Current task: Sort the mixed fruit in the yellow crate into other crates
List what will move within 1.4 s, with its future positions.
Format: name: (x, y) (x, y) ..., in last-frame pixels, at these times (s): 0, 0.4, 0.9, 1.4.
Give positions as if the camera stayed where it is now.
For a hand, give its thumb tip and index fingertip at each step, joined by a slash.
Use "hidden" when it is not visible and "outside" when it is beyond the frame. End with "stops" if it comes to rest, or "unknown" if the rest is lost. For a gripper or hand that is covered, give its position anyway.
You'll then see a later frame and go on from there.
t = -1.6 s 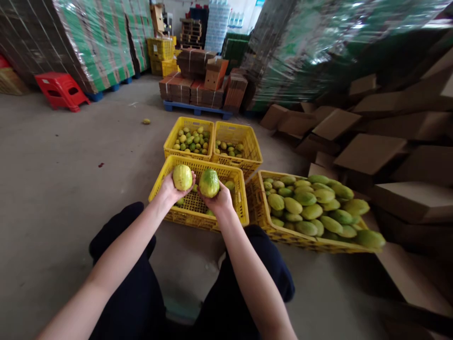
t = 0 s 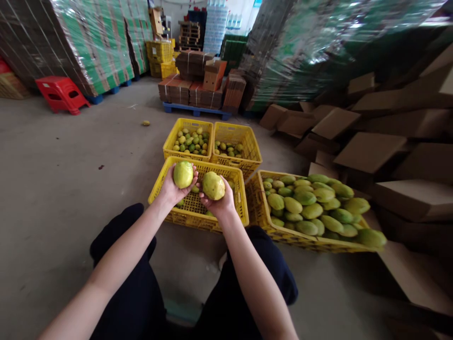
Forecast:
left hand: (180, 163)/(191, 162) (184, 160)/(195, 164) (196, 183)/(192, 165) (200, 186)/(195, 163)
right hand: (217, 174)/(205, 177) (215, 171)/(211, 174) (207, 187)/(211, 172) (204, 183)/(216, 170)

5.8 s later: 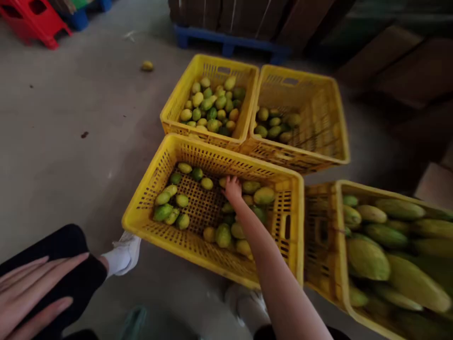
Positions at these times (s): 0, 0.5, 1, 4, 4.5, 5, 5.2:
plump yellow papaya with a green side: (224, 182) (220, 188) (216, 195) (113, 309) (137, 298) hidden hidden
right hand: (226, 189)/(228, 177) (220, 196)/(224, 180) (212, 204)/(216, 187) unknown

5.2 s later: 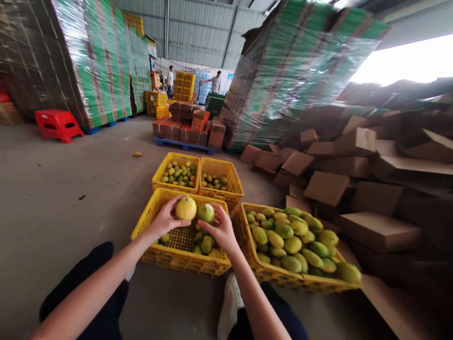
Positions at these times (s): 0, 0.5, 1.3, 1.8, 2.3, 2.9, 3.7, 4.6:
slender pale green papaya: (206, 213) (208, 208) (216, 200) (204, 204) (204, 204) (209, 205) (204, 215) (197, 214)
left hand: (190, 226)/(187, 198) (196, 218)/(189, 194) (191, 208)/(183, 193) (192, 215)/(183, 189) (193, 215)/(185, 190) (193, 213)/(185, 195) (193, 220)/(187, 197) (178, 196)/(183, 209)
right hand: (197, 222)/(206, 208) (197, 214)/(210, 203) (214, 203)/(217, 194) (198, 210)/(205, 195) (199, 210)/(205, 196) (209, 202)/(212, 199) (204, 203)/(197, 213) (193, 214)/(198, 207)

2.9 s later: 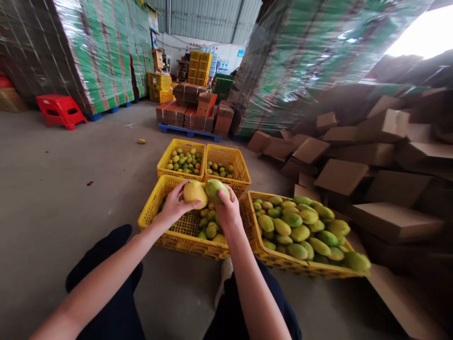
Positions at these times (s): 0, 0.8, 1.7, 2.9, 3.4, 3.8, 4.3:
plump yellow papaya with a green side: (195, 195) (192, 195) (184, 196) (192, 194) (194, 195) (186, 200) (181, 202)
slender pale green papaya: (217, 192) (211, 202) (204, 201) (212, 194) (212, 200) (213, 205) (215, 204)
left hand: (200, 200)/(191, 181) (199, 207)/(193, 184) (184, 182)/(189, 195) (194, 208)/(189, 184) (190, 194)/(195, 184) (183, 186)/(197, 191) (180, 186)/(191, 189)
right hand: (217, 189)/(220, 186) (211, 190)/(204, 200) (200, 201)/(205, 194) (203, 201)/(211, 186) unknown

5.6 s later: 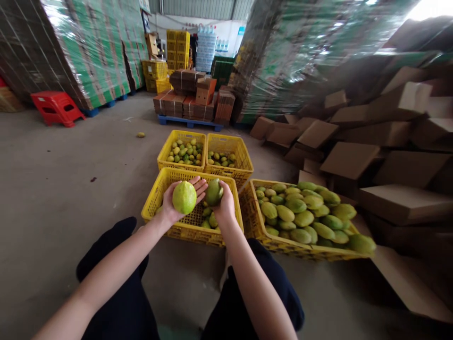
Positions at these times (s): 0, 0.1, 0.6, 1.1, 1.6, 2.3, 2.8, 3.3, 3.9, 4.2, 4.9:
plump yellow papaya with a green side: (184, 197) (184, 197) (183, 193) (186, 199) (194, 193) (194, 195) (199, 193) (201, 192) (200, 191) (210, 182) (208, 187)
slender pale green papaya: (213, 192) (211, 191) (195, 181) (188, 182) (178, 191) (179, 193) (180, 186) (183, 185) (181, 185) (185, 179) (186, 184)
left hand: (182, 181)/(197, 176) (180, 182)/(196, 174) (178, 182)/(190, 181) (182, 175)/(192, 175) (178, 179)/(185, 179) (175, 183)/(185, 182) (177, 179)/(186, 181) (178, 178)/(189, 181) (178, 176)/(188, 180) (187, 174)/(180, 164) (192, 196)/(185, 175)
right hand: (216, 179)/(212, 184) (215, 180)/(213, 183) (177, 192)/(184, 182) (185, 206)/(179, 184) (195, 201)/(189, 182) (184, 202)/(195, 176) (204, 182)/(199, 184) (201, 182)/(198, 183) (196, 190)/(202, 185) (197, 191)/(219, 172) (212, 197)/(205, 180)

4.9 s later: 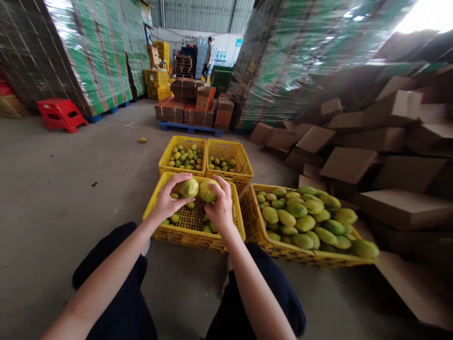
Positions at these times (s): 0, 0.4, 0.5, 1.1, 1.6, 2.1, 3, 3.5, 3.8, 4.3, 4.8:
plump yellow papaya with a green side: (209, 191) (208, 193) (207, 193) (203, 195) (204, 198) (202, 196) (206, 197) (203, 195) (205, 198) stops
slender pale green papaya: (188, 188) (187, 190) (187, 190) (183, 187) (185, 192) (184, 191) (178, 194) (174, 194) stops
left hand: (194, 199)/(187, 179) (193, 203)/(189, 183) (193, 203)/(189, 184) (187, 189)/(183, 174) (185, 182)/(190, 179) (187, 182)/(186, 183) (176, 180)/(184, 183) (171, 187)/(175, 182) (166, 180)/(170, 181) (172, 187)/(176, 182) (170, 188)/(179, 186)
right hand: (213, 201)/(206, 184) (213, 201)/(209, 183) (212, 201)/(209, 183) (201, 206)/(205, 182) (197, 211)/(209, 187) (197, 209)/(205, 185) (209, 190)/(205, 188) (211, 187)/(206, 186) (211, 183)/(202, 188) (212, 186)/(202, 189) (213, 189)/(207, 189)

